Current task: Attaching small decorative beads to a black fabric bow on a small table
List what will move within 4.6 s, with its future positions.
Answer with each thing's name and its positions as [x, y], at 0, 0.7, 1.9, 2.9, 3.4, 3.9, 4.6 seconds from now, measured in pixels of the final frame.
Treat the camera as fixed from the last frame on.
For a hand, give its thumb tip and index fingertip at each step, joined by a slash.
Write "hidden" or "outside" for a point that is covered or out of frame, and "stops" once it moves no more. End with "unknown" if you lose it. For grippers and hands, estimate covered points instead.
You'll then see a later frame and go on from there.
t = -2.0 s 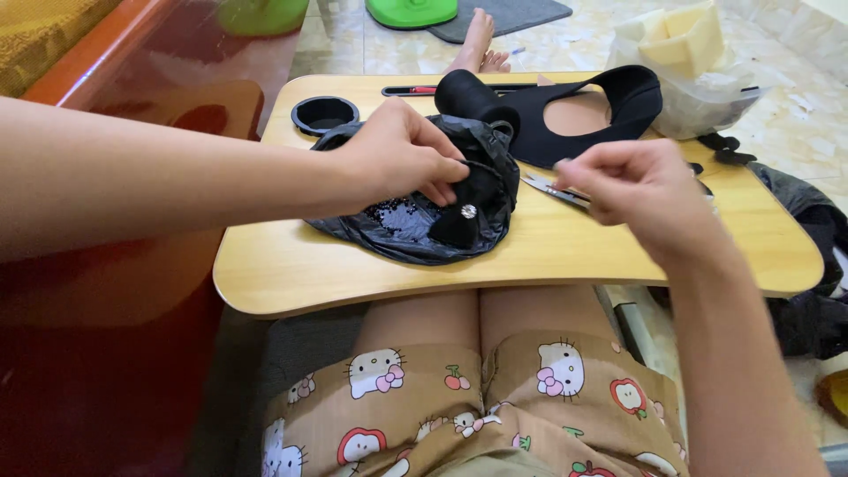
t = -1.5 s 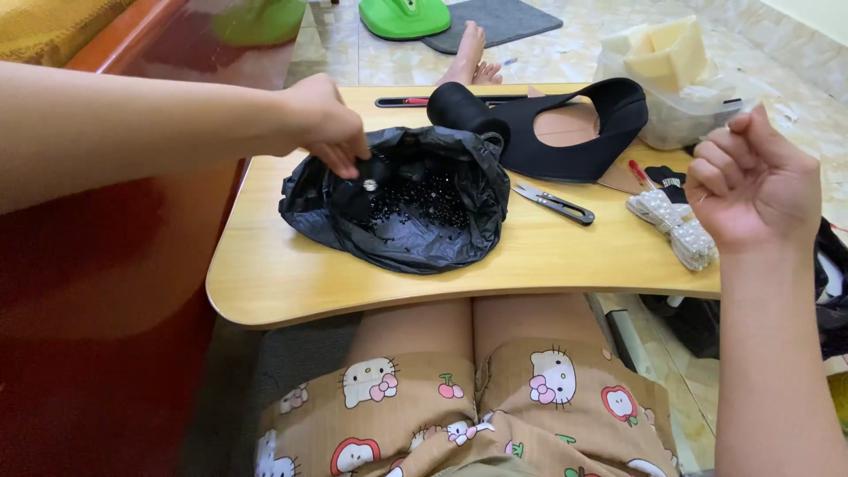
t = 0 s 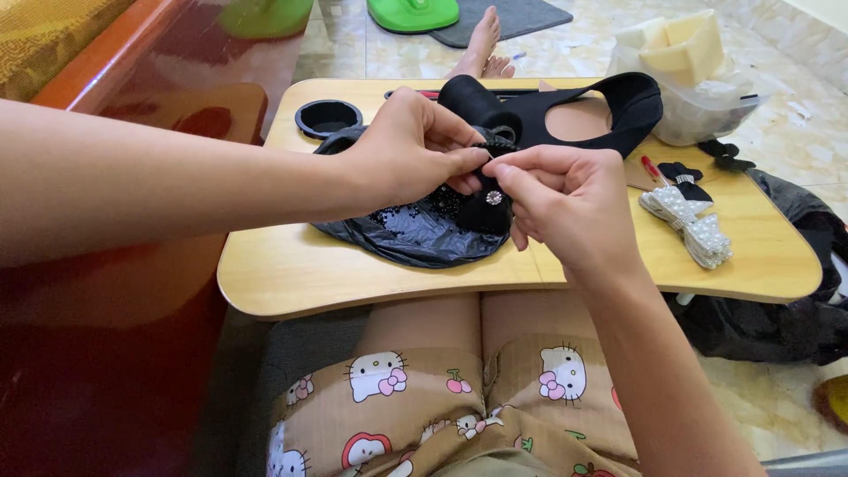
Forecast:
black fabric bow with rhinestone center and beaded edge: [490, 196] [490, 195] [480, 198] [491, 207] [485, 214] [446, 202] [458, 213]
threaded sewing needle: [489, 155] [492, 154] [491, 162] [504, 153] [626, 147] [720, 143] hidden
left hand: [478, 162]/[485, 160] [476, 160]/[483, 159] [475, 166]/[479, 153] [488, 176]/[495, 171] [478, 188]/[488, 191] [438, 172]/[444, 175] [452, 181]/[460, 181]
right hand: [502, 169]/[489, 175] [501, 165]/[489, 176] [506, 178]/[484, 174] [509, 140]/[535, 157] [550, 147]/[541, 152] [733, 138]/[729, 149] [537, 165]/[517, 180]

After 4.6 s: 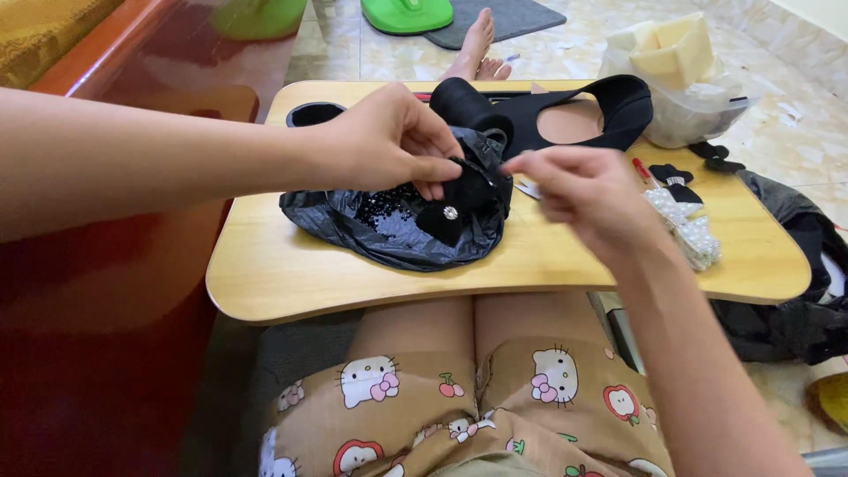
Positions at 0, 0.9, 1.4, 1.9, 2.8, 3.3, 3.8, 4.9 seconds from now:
black fabric bow with rhinestone center and beaded edge: [452, 209] [457, 181] [463, 187] [467, 205] [462, 207] [463, 208] [460, 208] [451, 201]
threaded sewing needle: hidden [518, 159] [510, 160] [503, 162] [502, 165] [502, 169] [502, 169] [487, 162]
left hand: [446, 178]/[454, 178] [473, 150]/[475, 144] [482, 157]/[484, 148] [492, 179]/[496, 171] [489, 183]/[497, 178] [490, 186]/[496, 181] [489, 186]/[495, 181] [478, 179]/[481, 171]
right hand: [530, 161]/[511, 176] [516, 156]/[515, 177] [487, 197]/[489, 189] [517, 169]/[514, 166] [506, 177]/[507, 176] [507, 176]/[509, 177] [503, 176]/[505, 173] [489, 176]/[499, 154]

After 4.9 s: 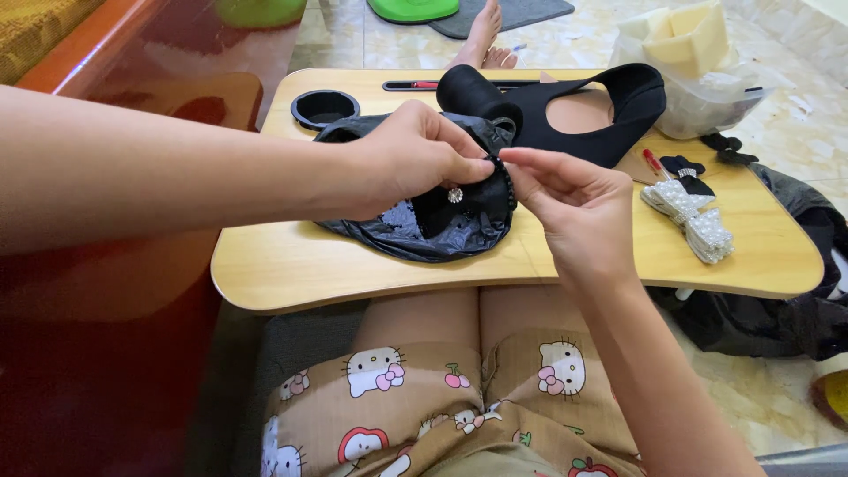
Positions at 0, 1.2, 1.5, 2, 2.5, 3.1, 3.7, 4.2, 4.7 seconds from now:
black fabric bow with rhinestone center and beaded edge: [458, 196] [334, 173] [332, 168] [375, 191] [383, 201] [381, 205] [380, 205] [377, 206] [319, 211]
threaded sewing needle: [496, 156] [757, 121] [687, 138] [565, 168] [439, 199] [433, 207] [428, 212] [419, 217] [363, 221]
white pearl-beaded bow: [688, 220] [688, 220] [685, 217] [704, 225] stops
left hand: [486, 174]/[489, 165] [355, 177]/[344, 171] [352, 171]/[340, 166] [403, 189]/[395, 188] [413, 202]/[409, 198] [415, 209]/[407, 204] [410, 211]/[404, 204] [409, 211]/[401, 202] [353, 216]/[353, 207]
right hand: [498, 171]/[508, 149] [784, 116]/[757, 133] [783, 129]/[756, 150] [547, 157]/[534, 154] [461, 187]/[450, 189] [459, 193]/[448, 195] [447, 205]/[437, 204] [439, 208]/[431, 210] [459, 200]/[455, 183]

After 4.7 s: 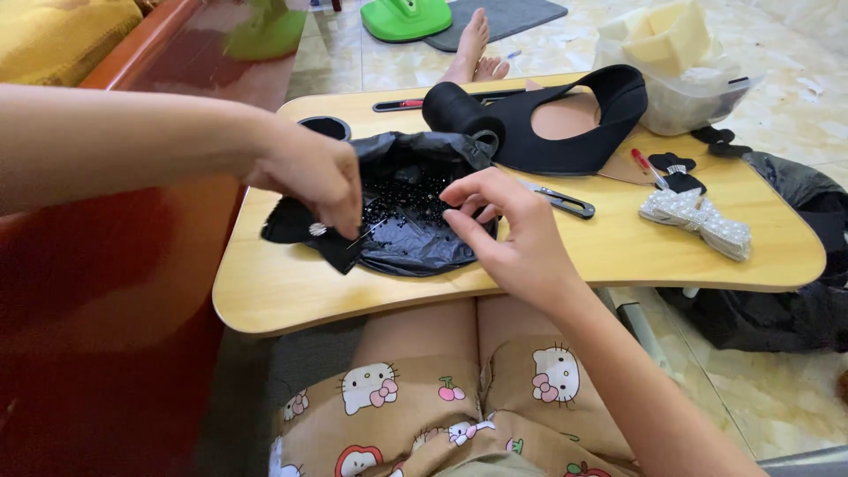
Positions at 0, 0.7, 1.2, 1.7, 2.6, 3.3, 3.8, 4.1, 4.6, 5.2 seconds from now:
black fabric bow with rhinestone center and beaded edge: [315, 231] [394, 220] [399, 224] [375, 223] [410, 198] [406, 192] [346, 190] [390, 193] [421, 210] [451, 184]
threaded sewing needle: [359, 238] [440, 224] [444, 227] [417, 230] [444, 196] [438, 198] [381, 195] [423, 199] hidden hidden
left hand: [349, 234]/[348, 225] [429, 222]/[429, 217] [429, 227]/[428, 230] [403, 228]/[406, 233] [438, 195]/[440, 199] [432, 182]/[427, 185] [377, 183]/[380, 188] [417, 187]/[416, 191] [438, 199]/[444, 203] [474, 179]/[472, 182]
right hand: [449, 215]/[444, 198] [460, 209]/[450, 210] [460, 212]/[454, 215] [435, 224]/[428, 225] [463, 200]/[447, 177] [440, 226]/[455, 175] [448, 213]/[461, 170] [455, 210]/[460, 179] [455, 215]/[458, 220] [485, 214]/[485, 206]

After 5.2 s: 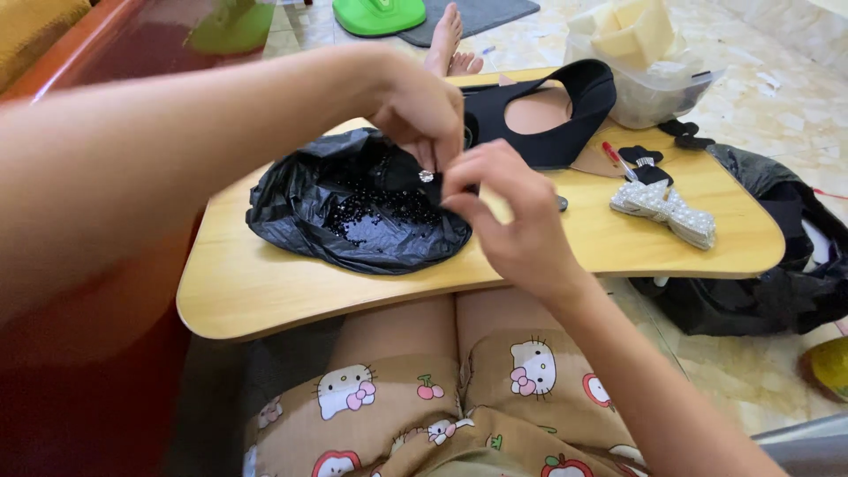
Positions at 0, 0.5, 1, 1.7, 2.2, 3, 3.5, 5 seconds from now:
black fabric bow with rhinestone center and beaded edge: [423, 176] [375, 210] [316, 221] [381, 227] [407, 234] [381, 244] [245, 237] [225, 277]
threaded sewing needle: hidden hidden [652, 143] [527, 164] [423, 182] hidden hidden hidden
left hand: [446, 170]/[444, 173] [373, 178]/[361, 171] [301, 190]/[302, 188] [370, 192]/[357, 191] [400, 191]/[392, 187] [371, 202]/[370, 195] [229, 210]/[230, 211] [341, 220]/[349, 217]
right hand: [453, 204]/[452, 196] [603, 153]/[599, 159] [658, 139]/[663, 151] [452, 170]/[448, 166] [422, 193]/[423, 203] [436, 182]/[468, 221] [566, 136]/[551, 140] [420, 192]/[419, 198]

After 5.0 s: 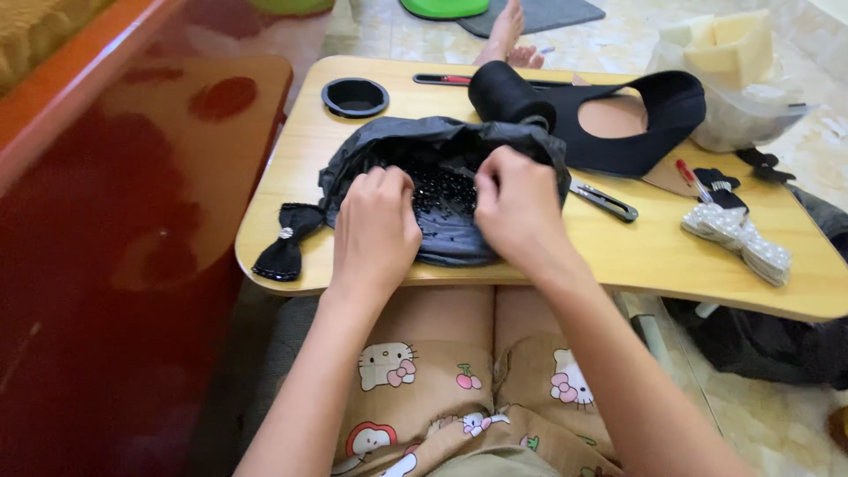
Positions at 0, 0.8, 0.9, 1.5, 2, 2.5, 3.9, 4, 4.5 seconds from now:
threaded sewing needle: hidden [479, 169] [468, 183] [454, 206] [454, 211] [456, 200] [460, 213] [460, 214] [457, 204]
left hand: [401, 194]/[409, 193] [426, 199]/[430, 187] [421, 202]/[425, 194] stops
right hand: [483, 178]/[479, 184] [493, 189]/[491, 180] [486, 202]/[483, 191] [476, 219]/[468, 211] [477, 223]/[468, 214] [477, 212]/[465, 202] [483, 225]/[473, 219] [481, 227]/[471, 218] [482, 219]/[472, 211]

